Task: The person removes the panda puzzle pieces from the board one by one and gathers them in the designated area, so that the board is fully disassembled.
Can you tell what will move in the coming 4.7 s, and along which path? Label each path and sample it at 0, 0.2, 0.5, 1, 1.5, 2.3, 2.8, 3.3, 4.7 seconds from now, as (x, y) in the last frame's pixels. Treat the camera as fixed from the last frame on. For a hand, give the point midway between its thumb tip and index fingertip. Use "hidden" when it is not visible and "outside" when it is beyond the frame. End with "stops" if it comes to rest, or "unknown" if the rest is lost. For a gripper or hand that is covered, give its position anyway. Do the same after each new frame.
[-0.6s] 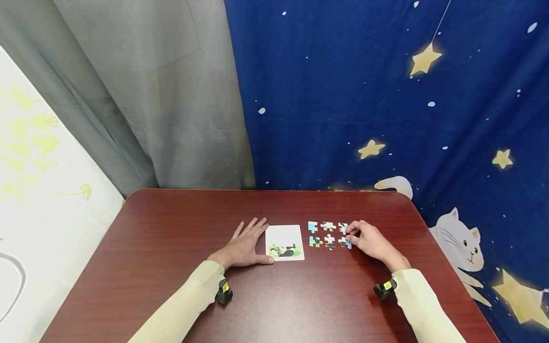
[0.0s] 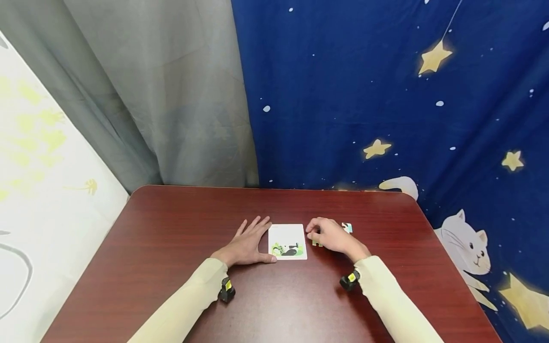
yellow-green puzzle corner piece: (277, 250) (277, 250) (277, 250) (276, 250) (276, 250) (276, 250) (280, 248) (292, 258) (319, 262)
right hand: (304, 236) (289, 239) (276, 243) (272, 249) (272, 251) (272, 245) (275, 242) (288, 252) (317, 255)

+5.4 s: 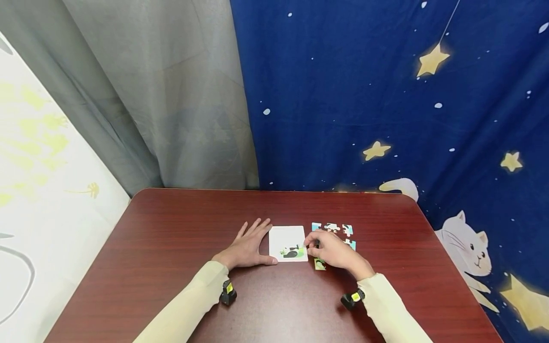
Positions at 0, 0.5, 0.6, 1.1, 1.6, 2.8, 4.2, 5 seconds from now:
black and white panda body puzzle piece: (290, 252) (290, 252) (290, 253) (289, 253) (288, 253) (309, 253) (338, 263) (338, 266)
right hand: (303, 250) (290, 253) (290, 253) (288, 254) (290, 253) (310, 251) (339, 260) (312, 247)

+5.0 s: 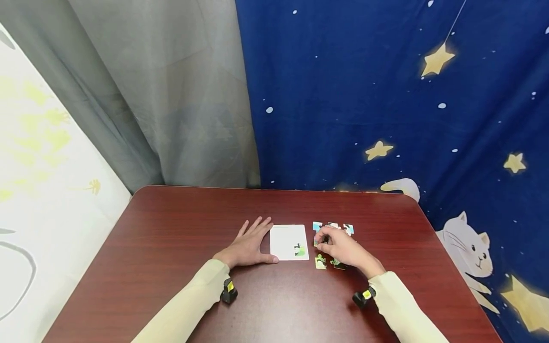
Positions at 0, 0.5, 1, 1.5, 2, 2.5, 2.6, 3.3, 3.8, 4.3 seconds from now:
light green puzzle corner piece: (300, 251) (300, 251) (301, 251) (301, 250) (302, 251) (314, 254) (317, 254) (334, 256) (348, 260) hidden
right hand: (313, 246) (298, 247) (294, 250) (293, 250) (295, 244) (310, 246) (313, 247) (331, 249) (345, 253) unknown

